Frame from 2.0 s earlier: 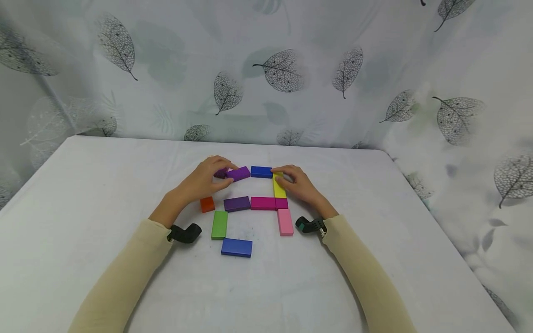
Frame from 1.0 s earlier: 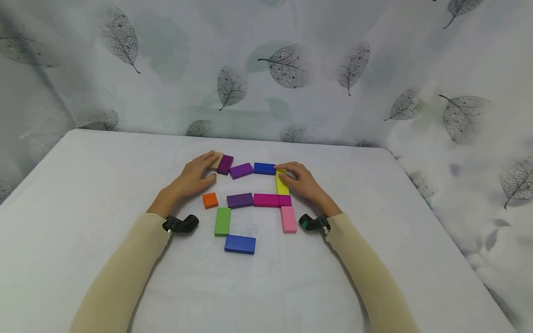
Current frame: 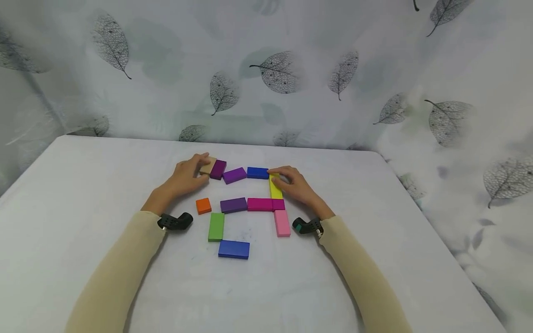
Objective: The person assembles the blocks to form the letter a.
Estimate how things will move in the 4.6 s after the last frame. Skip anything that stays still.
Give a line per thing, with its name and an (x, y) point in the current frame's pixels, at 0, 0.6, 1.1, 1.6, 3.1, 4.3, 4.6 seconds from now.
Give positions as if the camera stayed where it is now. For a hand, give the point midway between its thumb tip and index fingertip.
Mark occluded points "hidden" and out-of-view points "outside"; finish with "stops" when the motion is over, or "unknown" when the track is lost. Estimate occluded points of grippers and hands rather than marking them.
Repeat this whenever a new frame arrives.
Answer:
natural wood rectangular block: (208, 166) (205, 167) (202, 173) (204, 176) (230, 190) (266, 228) (271, 244)
left hand: (210, 167) (210, 170) (206, 177) (209, 180) (235, 197) (269, 234) (275, 249)

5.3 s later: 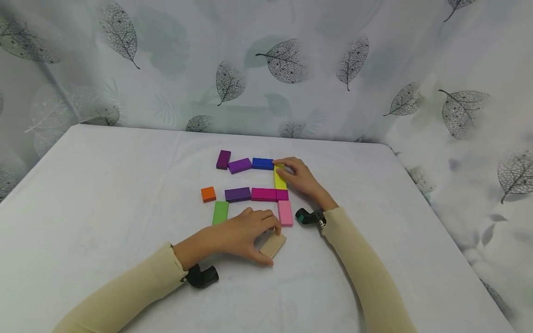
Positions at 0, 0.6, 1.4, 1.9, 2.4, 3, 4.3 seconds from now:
left hand: (278, 250) (270, 242) (265, 238) (263, 243) (263, 244) (263, 240) (215, 193)

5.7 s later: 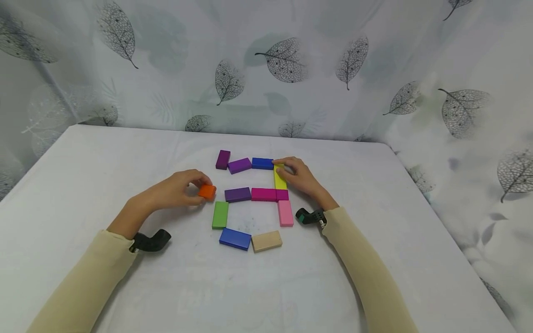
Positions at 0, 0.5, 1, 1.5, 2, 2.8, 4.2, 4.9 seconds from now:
small orange square block: (207, 192) (218, 192) (231, 192) (250, 198) (274, 206) (290, 228) (289, 236) (290, 238)
left hand: (209, 194) (219, 194) (232, 197) (252, 202) (275, 209) (292, 231) (280, 242) (293, 240)

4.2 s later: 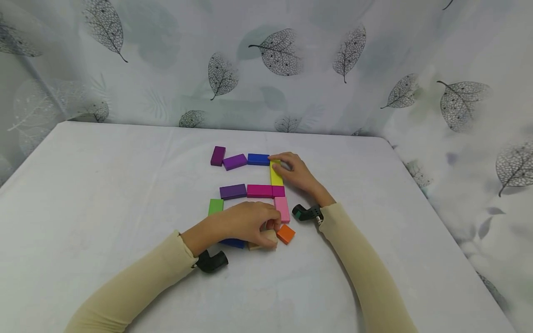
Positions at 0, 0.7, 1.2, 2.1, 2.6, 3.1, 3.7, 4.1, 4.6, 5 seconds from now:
left hand: (276, 240) (290, 238) (287, 234) (265, 244) (262, 241) (241, 241) (240, 241) (235, 210) (233, 187) (230, 175)

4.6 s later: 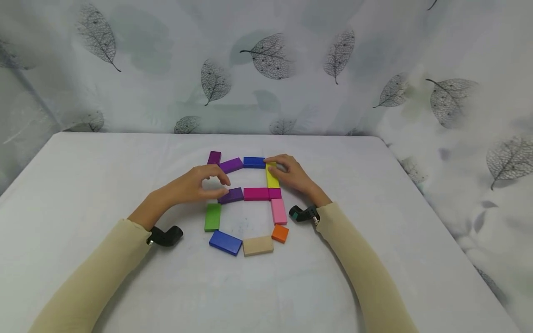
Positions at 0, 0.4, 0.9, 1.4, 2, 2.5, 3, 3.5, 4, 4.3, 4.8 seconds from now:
dark plum rectangular block: (214, 158) (214, 158) (214, 158) (214, 158) (213, 161) (213, 165) (209, 167) (208, 166) (210, 165) (212, 166) (219, 170)
left hand: (228, 190) (225, 179) (215, 169) (214, 164) (213, 162) (213, 165) (212, 168) (212, 168) (214, 167) (215, 168) (222, 172)

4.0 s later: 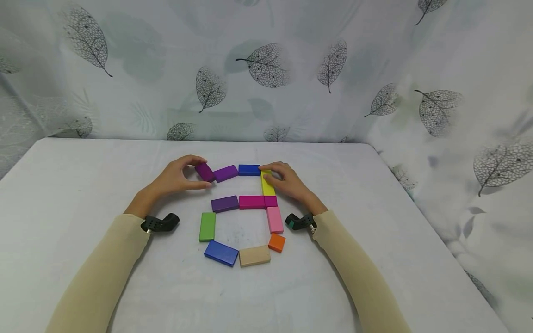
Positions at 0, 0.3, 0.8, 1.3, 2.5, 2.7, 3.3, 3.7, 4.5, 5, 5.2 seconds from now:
dark plum rectangular block: (205, 172) (207, 173) (215, 177) (222, 186) (244, 205) (250, 210) (265, 220) (278, 230) (276, 246) stops
left hand: (209, 174) (210, 175) (218, 179) (225, 188) (247, 207) (253, 210) (267, 220) (278, 232) (278, 249) stops

